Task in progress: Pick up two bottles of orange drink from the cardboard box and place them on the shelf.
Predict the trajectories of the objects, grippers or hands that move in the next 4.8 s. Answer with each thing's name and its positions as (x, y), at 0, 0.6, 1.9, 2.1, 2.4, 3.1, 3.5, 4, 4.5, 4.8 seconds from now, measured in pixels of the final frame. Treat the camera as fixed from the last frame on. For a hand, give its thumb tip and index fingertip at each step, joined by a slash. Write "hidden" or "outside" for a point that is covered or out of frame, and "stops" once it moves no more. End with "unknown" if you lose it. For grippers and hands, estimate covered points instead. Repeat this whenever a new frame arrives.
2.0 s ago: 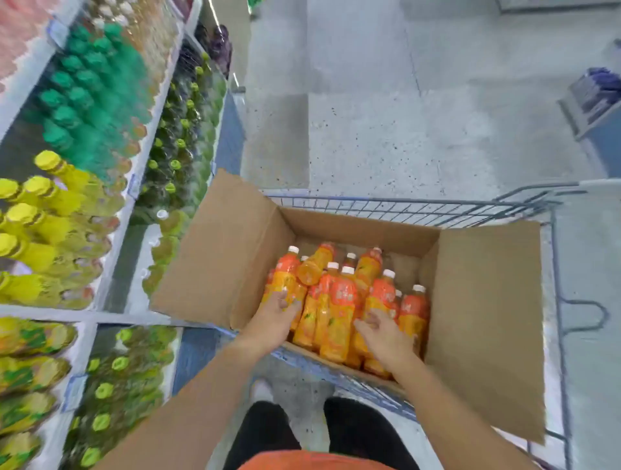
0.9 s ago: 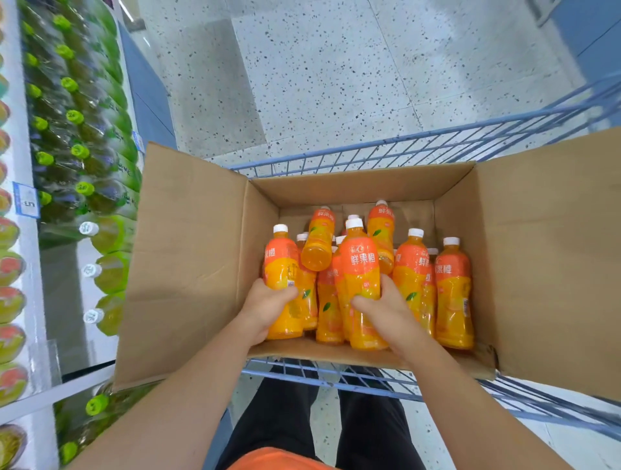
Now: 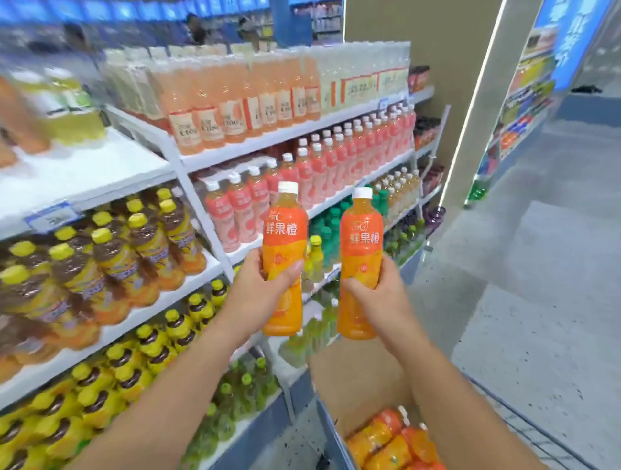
orange drink bottle: (284, 260) outside outside outside outside outside outside outside outside outside
orange drink bottle: (360, 264) outside outside outside outside outside outside outside outside outside
left hand: (299, 261)/(289, 251) outside outside outside outside outside outside outside outside outside
right hand: (344, 281)/(357, 264) outside outside outside outside outside outside outside outside outside

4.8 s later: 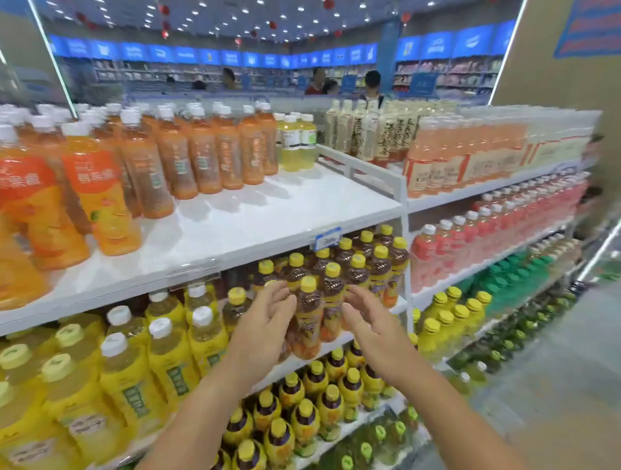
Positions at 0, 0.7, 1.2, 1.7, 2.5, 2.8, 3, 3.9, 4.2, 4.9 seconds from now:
orange drink bottle: hidden hidden outside outside outside outside outside (423, 305) (268, 264) (167, 196)
orange drink bottle: hidden hidden outside outside outside outside outside (501, 301) (347, 252) (225, 184)
left hand: (293, 292)/(287, 274) outside outside outside outside outside outside (433, 313)/(411, 297) (290, 275)/(273, 259) (186, 205)/(165, 193)
right hand: (344, 302)/(346, 281) outside outside outside outside outside outside (491, 306)/(485, 286) (339, 261)/(340, 239) (214, 195)/(218, 178)

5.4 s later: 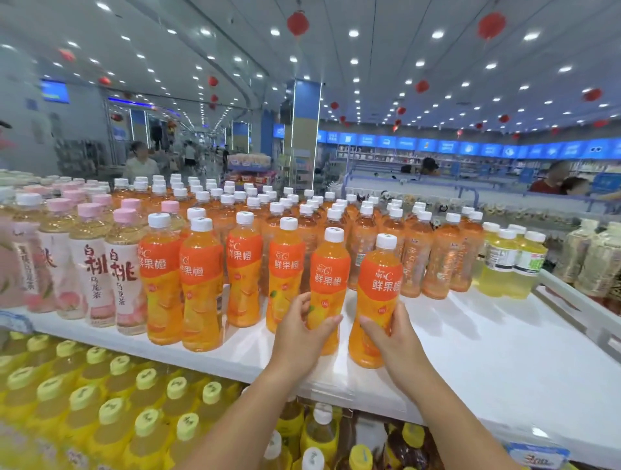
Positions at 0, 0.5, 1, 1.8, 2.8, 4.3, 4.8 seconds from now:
orange drink bottle: (328, 291) (323, 286) (311, 278) (315, 276) (309, 278) hidden hidden
orange drink bottle: (376, 300) (363, 292) (355, 289) (347, 284) (345, 285) hidden hidden
left hand: (338, 314)/(322, 293) (336, 307)/(319, 290) (325, 299)/(311, 285) (318, 311)/(307, 297) (315, 307)/(310, 300) unknown
right hand: (360, 317)/(369, 298) (354, 318)/(355, 306) (345, 312)/(351, 301) (339, 312)/(351, 303) (342, 314)/(351, 311) unknown

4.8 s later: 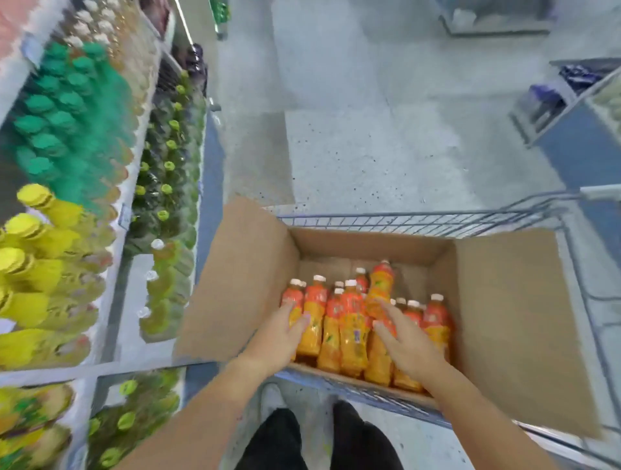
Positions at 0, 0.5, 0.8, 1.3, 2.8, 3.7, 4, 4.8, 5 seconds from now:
orange drink bottle: (353, 328) (353, 328) (354, 326) (349, 323) outside hidden hidden hidden hidden
orange drink bottle: (379, 289) (379, 289) (382, 288) (387, 286) (64, 404) hidden hidden hidden hidden
left hand: (310, 311)/(306, 304) (359, 319)/(348, 313) (372, 324)/(345, 318) (359, 322)/(344, 309) outside unknown
right hand: (375, 323)/(377, 303) (392, 314)/(398, 310) (375, 279)/(384, 297) (376, 291)/(385, 292) (67, 431)/(76, 366) unknown

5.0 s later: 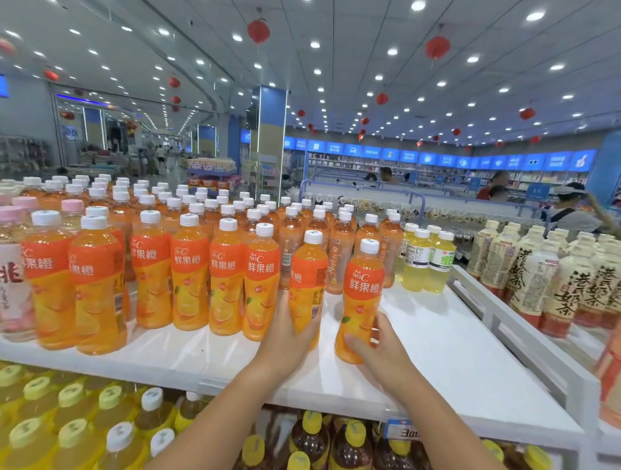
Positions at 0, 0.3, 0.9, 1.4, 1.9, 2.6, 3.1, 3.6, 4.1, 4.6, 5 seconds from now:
orange drink bottle: (360, 300) (358, 300) (348, 294) (338, 292) stops
left hand: (322, 311)/(311, 282) (306, 317)/(310, 298) (318, 313)/(311, 301) (312, 316)/(304, 299) (308, 314)/(299, 299) (309, 315)/(299, 297) (300, 322)/(297, 306) (349, 384)/(347, 347) outside unknown
right hand: (344, 333)/(354, 310) (346, 333)/(351, 315) (338, 326)/(343, 309) (326, 322)/(331, 304) (325, 323)/(329, 305) (327, 324)/(333, 307) (332, 323)/(335, 313) (375, 392)/(393, 363) unknown

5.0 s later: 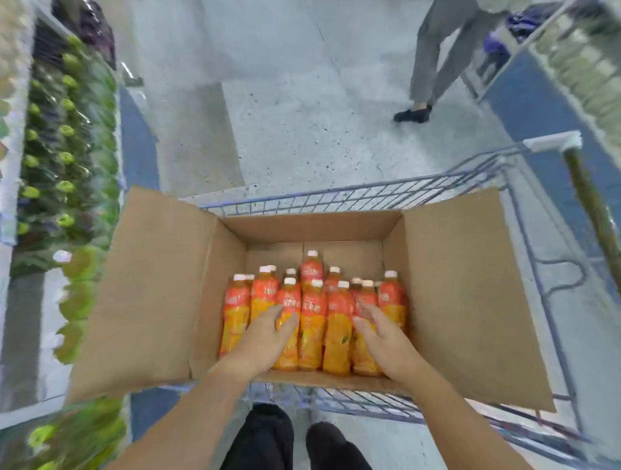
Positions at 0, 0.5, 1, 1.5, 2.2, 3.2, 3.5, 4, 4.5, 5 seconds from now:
orange drink bottle: (287, 325) (289, 320) (289, 324) (289, 315) (193, 293) hidden hidden hidden hidden hidden
orange drink bottle: (392, 305) (391, 314) (387, 326) (360, 324) (297, 269) hidden hidden hidden hidden hidden
left hand: (296, 317)/(283, 307) (302, 329)/(287, 333) (305, 323)/(290, 329) (299, 325)/(286, 317) (221, 314)/(192, 284) unknown
right hand: (352, 319)/(356, 305) (375, 321)/(393, 327) (369, 323)/(390, 326) (343, 336)/(362, 313) (284, 289)/(290, 255) unknown

